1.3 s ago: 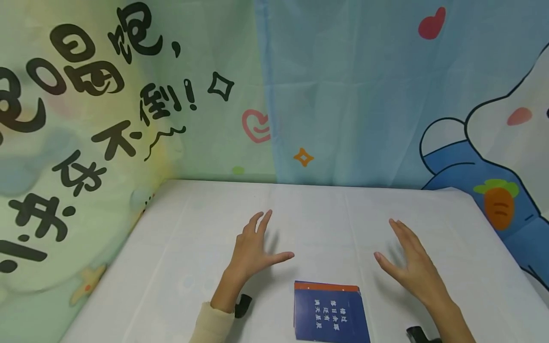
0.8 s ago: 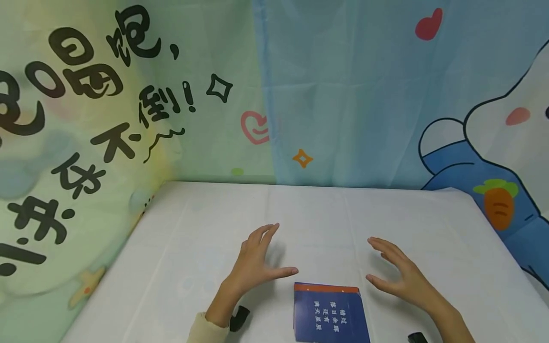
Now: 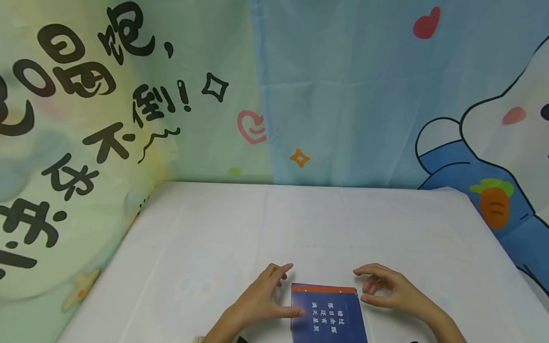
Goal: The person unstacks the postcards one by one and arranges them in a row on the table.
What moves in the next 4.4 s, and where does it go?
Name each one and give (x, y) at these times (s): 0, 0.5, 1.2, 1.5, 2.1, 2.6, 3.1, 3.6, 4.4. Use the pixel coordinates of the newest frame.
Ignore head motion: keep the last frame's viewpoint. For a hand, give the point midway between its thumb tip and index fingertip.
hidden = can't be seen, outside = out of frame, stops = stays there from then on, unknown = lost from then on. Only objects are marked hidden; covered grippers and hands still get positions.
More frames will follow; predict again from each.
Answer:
blue postcard with three short lines of white text: (328, 319) (328, 317) (328, 312) (329, 314) (325, 314) (326, 312) (323, 310) (323, 308) (329, 292)
left hand: (309, 283) (310, 306) (312, 303) (311, 304) (310, 302) (310, 300) (308, 298) (307, 295) (313, 282)

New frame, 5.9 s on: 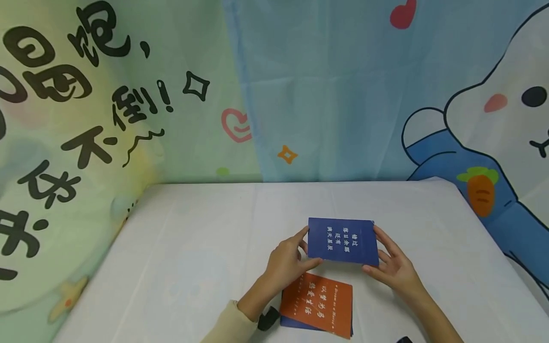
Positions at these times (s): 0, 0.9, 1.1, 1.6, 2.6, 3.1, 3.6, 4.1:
blue postcard with three short lines of white text: (342, 240) (354, 230) (362, 226) (375, 225) (377, 238) stops
left hand: (325, 241) (338, 232) (345, 228) (356, 227) (360, 242) (360, 241) (353, 237) (335, 233)
right hand: (375, 242) (392, 236) (399, 235) (412, 235) (415, 248) stops

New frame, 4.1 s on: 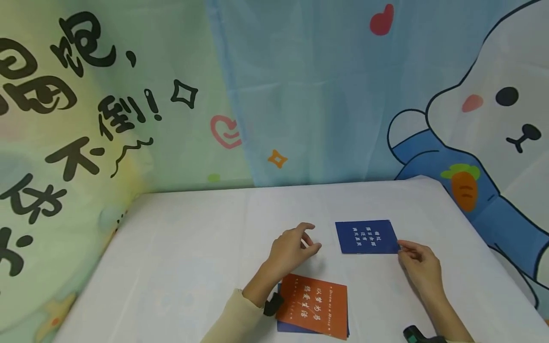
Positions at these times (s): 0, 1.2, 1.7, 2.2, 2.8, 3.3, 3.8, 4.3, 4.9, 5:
orange postcard with white text: (313, 304) (313, 304) (313, 304) (313, 303) (313, 302) (312, 294) (313, 283) (312, 276) (314, 261) (314, 258)
left hand: (327, 233) (299, 256) (295, 285) (296, 296) (296, 294) (297, 286) (296, 281) (294, 275) (298, 262) (298, 259)
right hand: (407, 244) (356, 270) (345, 285) (347, 286) (347, 283) (349, 277) (354, 269) (353, 258) (353, 248) (351, 246)

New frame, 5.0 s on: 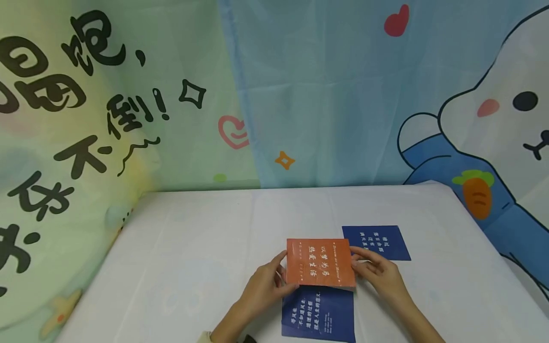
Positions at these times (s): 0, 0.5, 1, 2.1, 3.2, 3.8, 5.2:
orange postcard with white text: (320, 262) (317, 251) (316, 246) stops
left hand: (304, 263) (303, 252) (303, 248) (305, 245) (303, 244) (303, 253) (301, 295)
right hand: (358, 251) (351, 254) (350, 248) (351, 249) (352, 245) (348, 250) (354, 293)

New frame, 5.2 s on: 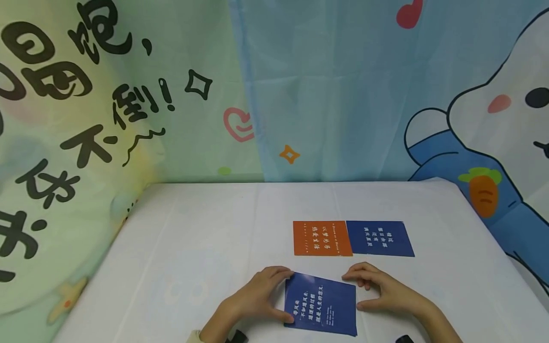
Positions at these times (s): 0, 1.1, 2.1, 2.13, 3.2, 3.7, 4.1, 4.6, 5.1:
blue postcard with four lines of white text: (321, 303) (316, 299) (312, 303) (312, 303) (313, 302) (313, 294) (312, 284) (301, 265) (284, 250)
left hand: (304, 289) (299, 285) (299, 285) (299, 285) (299, 286) (298, 278) (298, 273) (287, 260) (272, 248)
right hand: (357, 288) (353, 285) (352, 291) (352, 291) (353, 293) (354, 283) (353, 271) (340, 248) (320, 230)

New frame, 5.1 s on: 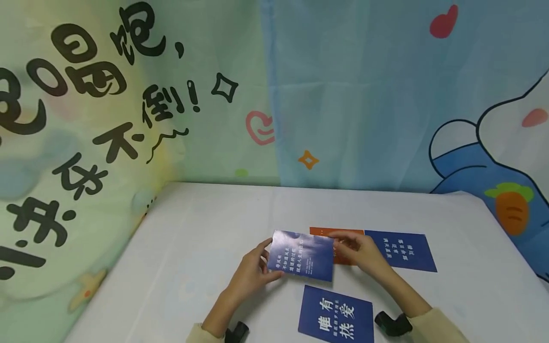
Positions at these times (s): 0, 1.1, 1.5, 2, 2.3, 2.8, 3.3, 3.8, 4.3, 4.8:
blue postcard with four lines of white text: (301, 255) (284, 245) stops
left hand: (289, 253) (275, 245) (272, 244) (270, 245) (271, 245) (270, 245) (270, 242) (267, 236) (274, 236) (291, 249)
right hand: (339, 237) (321, 226) (318, 224) (317, 228) (319, 227) (319, 227) (318, 223) (320, 222) (320, 252) (338, 268)

